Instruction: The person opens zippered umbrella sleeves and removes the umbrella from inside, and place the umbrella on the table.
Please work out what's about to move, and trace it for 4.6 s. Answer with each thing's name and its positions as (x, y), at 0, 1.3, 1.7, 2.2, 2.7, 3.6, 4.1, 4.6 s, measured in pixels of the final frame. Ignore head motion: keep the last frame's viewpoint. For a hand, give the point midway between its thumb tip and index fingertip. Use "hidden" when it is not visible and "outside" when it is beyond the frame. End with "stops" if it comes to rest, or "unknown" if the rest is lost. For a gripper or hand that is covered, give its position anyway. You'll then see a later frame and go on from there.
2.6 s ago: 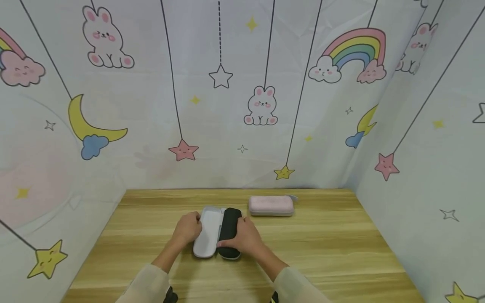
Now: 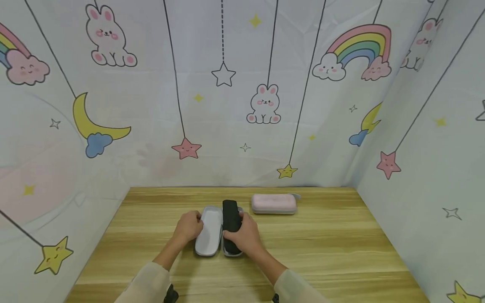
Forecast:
open light gray umbrella case: (221, 231) (217, 232) (212, 232) (207, 232) stops
black folded umbrella: (231, 226) (241, 222) (243, 223) (245, 228) (243, 232) stops
left hand: (197, 219) (195, 217) (190, 216) (184, 217) (183, 218) (183, 217) (185, 216) (188, 213)
right hand: (227, 220) (235, 215) (238, 215) (240, 220) (237, 225) (235, 226) (236, 225) (242, 227)

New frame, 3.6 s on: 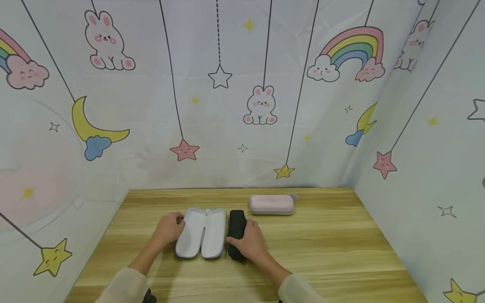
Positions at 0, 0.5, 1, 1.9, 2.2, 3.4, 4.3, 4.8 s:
left hand: (181, 218) (183, 217) (186, 214) (211, 207) (213, 205) (239, 201) (253, 202) (255, 204)
right hand: (233, 227) (234, 226) (240, 227) (253, 223) (259, 217) (266, 209) (281, 203) (283, 204)

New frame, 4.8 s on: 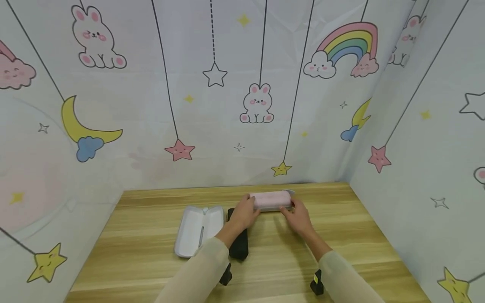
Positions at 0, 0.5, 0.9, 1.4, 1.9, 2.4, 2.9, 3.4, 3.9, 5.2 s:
pink zippered umbrella case: (271, 200) (275, 205) (280, 214) (282, 226) (283, 230) stops
left hand: (253, 202) (260, 204) (266, 210) (267, 223) (268, 230) (266, 221) (269, 217) (278, 224) (276, 228) (275, 229)
right hand: (280, 201) (286, 204) (292, 211) (296, 224) (297, 229) (297, 223) (298, 213) (297, 213) (296, 215) (298, 219)

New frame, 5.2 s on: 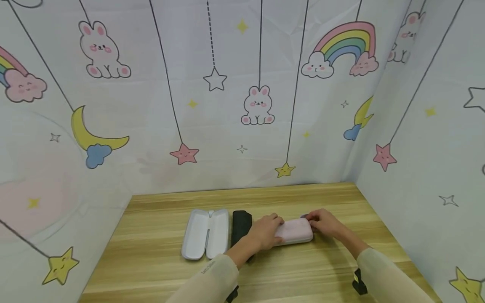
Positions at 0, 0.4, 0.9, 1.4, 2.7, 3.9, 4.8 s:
right hand: (302, 220) (302, 220) (301, 219) (303, 221) (307, 224) (309, 228) (312, 232)

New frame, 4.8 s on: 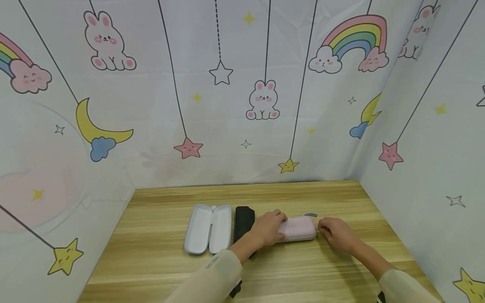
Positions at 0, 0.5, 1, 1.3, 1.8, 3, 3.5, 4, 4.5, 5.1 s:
left hand: (282, 227) (283, 227) (282, 228) (282, 226) (285, 230) (293, 233) stops
right hand: (314, 229) (316, 233) (316, 232) (314, 227) (307, 216) (294, 207) (294, 207) (295, 209) stops

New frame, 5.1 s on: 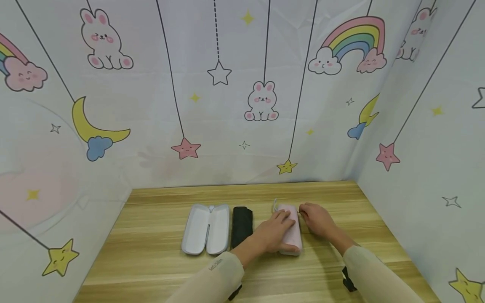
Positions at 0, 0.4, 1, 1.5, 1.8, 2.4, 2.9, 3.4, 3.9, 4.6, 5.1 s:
right hand: (295, 212) (295, 213) (296, 215) (296, 216) (296, 216) (296, 217) (297, 218) (297, 220) (297, 221) stops

